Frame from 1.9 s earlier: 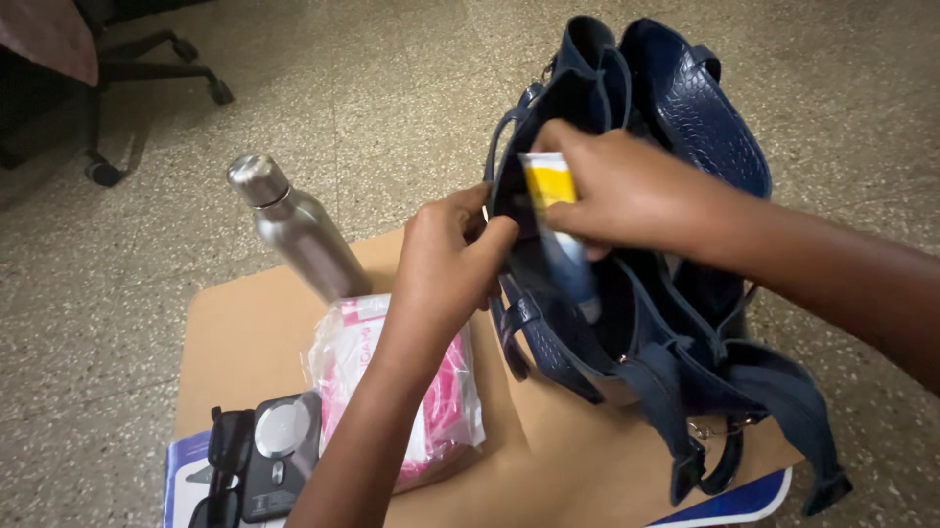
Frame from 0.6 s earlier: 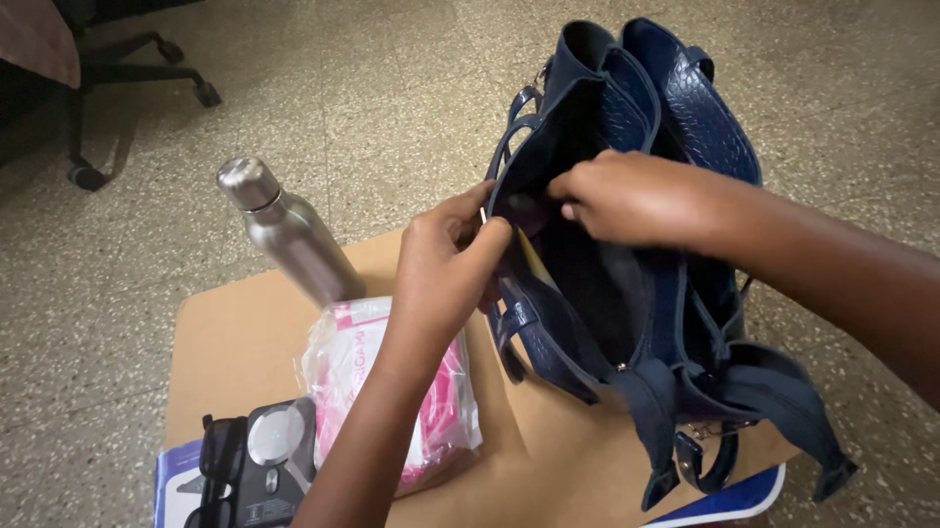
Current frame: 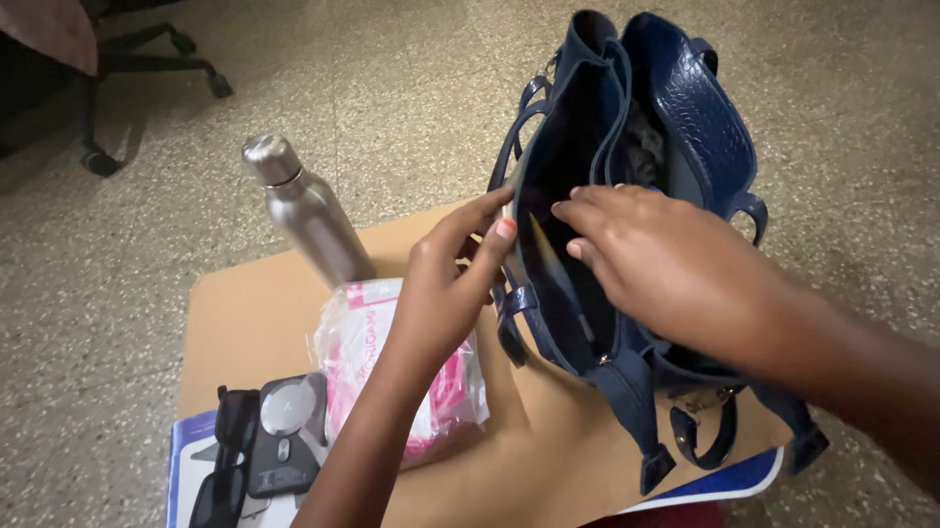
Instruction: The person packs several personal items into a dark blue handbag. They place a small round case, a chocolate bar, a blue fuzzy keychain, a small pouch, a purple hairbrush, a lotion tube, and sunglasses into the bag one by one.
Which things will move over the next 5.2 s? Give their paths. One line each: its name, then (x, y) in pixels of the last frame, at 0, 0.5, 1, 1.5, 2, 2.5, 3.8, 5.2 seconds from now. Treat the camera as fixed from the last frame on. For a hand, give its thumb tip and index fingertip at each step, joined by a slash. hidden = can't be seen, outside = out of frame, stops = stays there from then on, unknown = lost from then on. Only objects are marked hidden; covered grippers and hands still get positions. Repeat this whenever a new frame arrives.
black sunglasses: (228, 461) (228, 461) (228, 461) (239, 414) (202, 424) (368, 301) (356, 324) (387, 350)
left hand: (511, 223)/(510, 191) (436, 325)/(425, 298) (297, 366)/(282, 353) (254, 401)/(222, 401) (200, 410)/(191, 414) (334, 282)/(369, 267) (290, 302)/(325, 252) (337, 295)/(349, 281)
right hand: (569, 245)/(562, 202) (469, 414)/(465, 321) (337, 444)/(280, 391) (336, 384)/(302, 367) (340, 358)/(316, 319) (420, 271)/(400, 257) (439, 265)/(431, 246) (388, 325)/(399, 307)

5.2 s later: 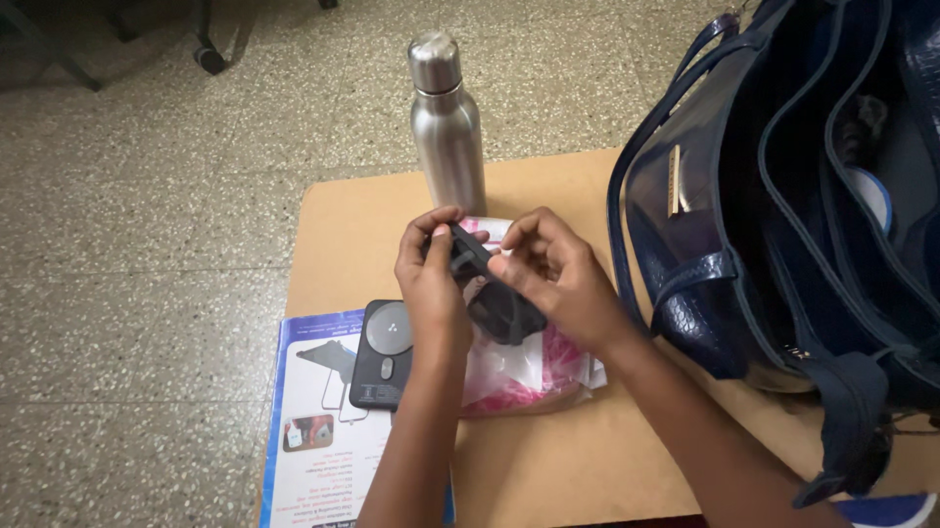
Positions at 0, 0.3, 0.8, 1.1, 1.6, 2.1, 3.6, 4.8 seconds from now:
black sunglasses: (491, 290) (482, 284) (492, 269) (502, 271) (497, 249) (532, 237) (497, 227) (500, 219)
left hand: (443, 226)/(456, 213) (441, 231)/(450, 216) (459, 237)/(456, 209) (475, 243)/(465, 213) (462, 228)/(444, 214) (490, 235)/(476, 217) (440, 208)/(443, 206) (354, 201)/(416, 173)
right hand: (499, 264)/(510, 249) (490, 281)/(501, 255) (506, 263)/(513, 239) (536, 226)/(526, 235) (525, 240)/(525, 218) (539, 227)/(547, 212) (576, 196)/(583, 179) (557, 208)/(554, 192)

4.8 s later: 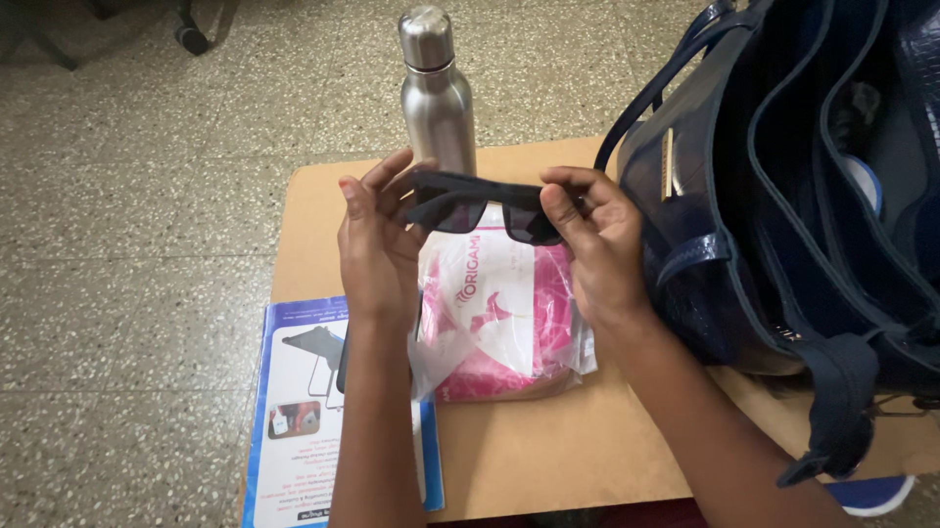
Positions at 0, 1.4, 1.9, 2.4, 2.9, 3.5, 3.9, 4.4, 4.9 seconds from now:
black sunglasses: (492, 204) (465, 224) (462, 233) (459, 237) (468, 233) stops
left hand: (343, 183)/(407, 156) (438, 193)/(460, 179) (453, 195)/(451, 180) (431, 188)/(440, 182) (391, 189)/(406, 177) (433, 195)/(444, 198) (426, 197)/(439, 197) (434, 200)/(443, 192) (439, 204)/(445, 186)
right hand: (549, 193)/(547, 178) (498, 231)/(491, 252) (486, 249)/(481, 249) (485, 256)/(478, 255) (487, 250)/(486, 258) (485, 252)/(488, 255) (484, 253)/(483, 254) (485, 254)/(488, 255) (485, 254)/(492, 258)

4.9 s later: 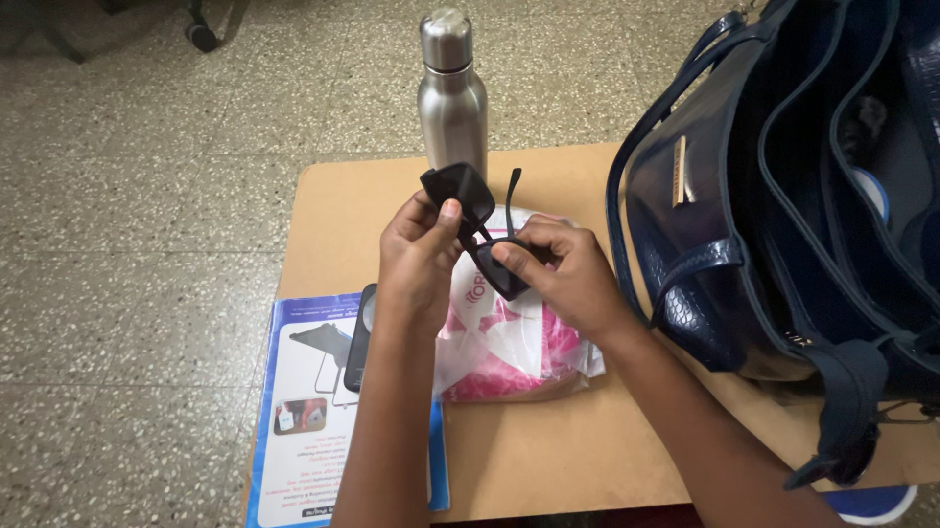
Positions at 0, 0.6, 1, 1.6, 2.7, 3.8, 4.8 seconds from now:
black sunglasses: (477, 233) (479, 229) (485, 223) (493, 223) (512, 228) (843, 119) (778, 162)
left hand: (452, 204)/(458, 186) (452, 194)/(455, 189) (459, 192)/(477, 183) (457, 189)/(485, 186) (482, 180)/(489, 169) (815, 105)/(785, 56) (730, 141)/(734, 70)
right hand: (497, 254)/(502, 259) (506, 246)/(495, 249) (513, 240)/(497, 243) (530, 237)/(542, 190) (820, 461)/(762, 371) (837, 173)/(841, 70) (752, 139)/(767, 101)

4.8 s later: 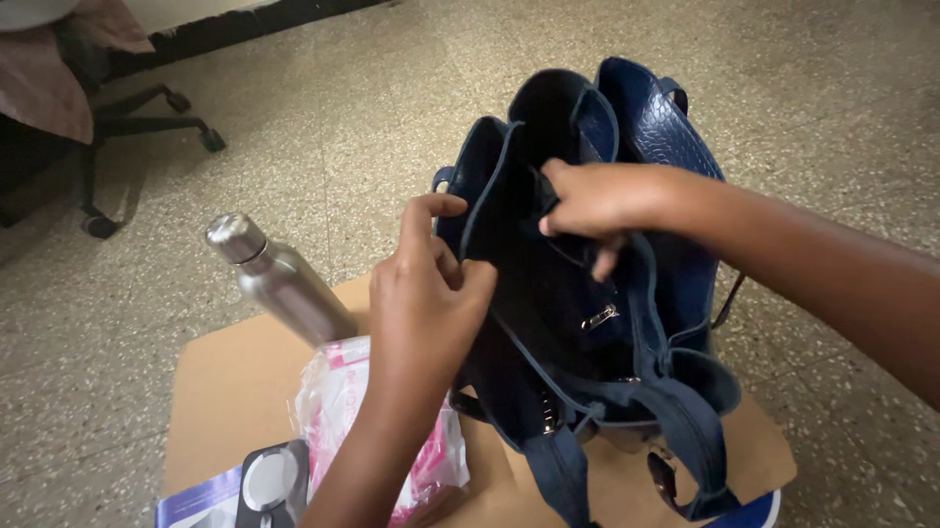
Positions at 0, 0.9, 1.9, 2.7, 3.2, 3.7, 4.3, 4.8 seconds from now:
black sunglasses: (570, 235) hidden hidden (632, 197) (649, 203) (617, 212) hidden hidden
left hand: (475, 264)/(456, 211) (471, 269)/(461, 231) (475, 266)/(468, 238) (505, 266)/(518, 226) (562, 277)/(591, 269) (562, 293)/(588, 277) (550, 288)/(583, 273) (512, 240)/(543, 213)
right hand: (535, 227)/(548, 185) (545, 268)/(561, 272) (571, 334)/(551, 265) (632, 218)/(616, 171) (645, 227)/(644, 147) (616, 235)/(612, 169) (578, 250)/(575, 200) (641, 151)/(611, 136)

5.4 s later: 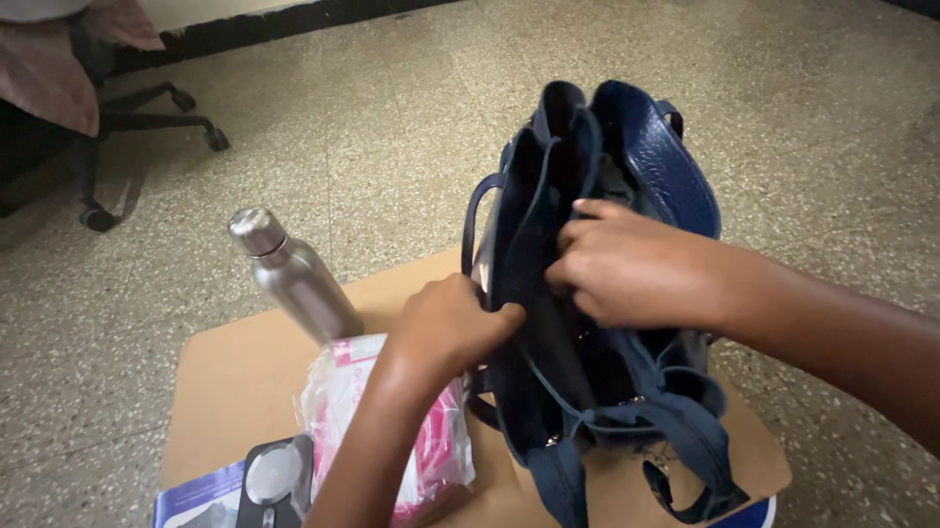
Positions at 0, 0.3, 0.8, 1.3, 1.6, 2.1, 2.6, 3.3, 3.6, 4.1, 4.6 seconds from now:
dark blue handbag: (599, 286) (586, 273) (600, 283) (623, 307) (609, 298) (589, 282) (590, 285) (591, 293) (590, 291) (588, 287) (604, 291)
blue fuzzy keychain: (536, 209) (536, 209) hidden hidden hidden (570, 276) (584, 318) (603, 375) stops
left hand: (520, 308)/(479, 329) (466, 298)/(453, 334) (497, 288)/(480, 319) (511, 269)/(473, 219) (502, 274)/(475, 241) (509, 272)/(487, 276) (502, 264)/(478, 280) (495, 264)/(474, 279) (500, 264)/(476, 280) stops
right hand: (587, 295)/(557, 287) (647, 267)/(644, 270) (551, 212)/(550, 205) (524, 214)/(521, 211) (539, 205)/(539, 198) (569, 284)/(573, 260) (605, 369)/(585, 361) (618, 359)/(617, 341) (568, 217)/(563, 212) (553, 220)/(552, 209) (566, 187)/(568, 173)

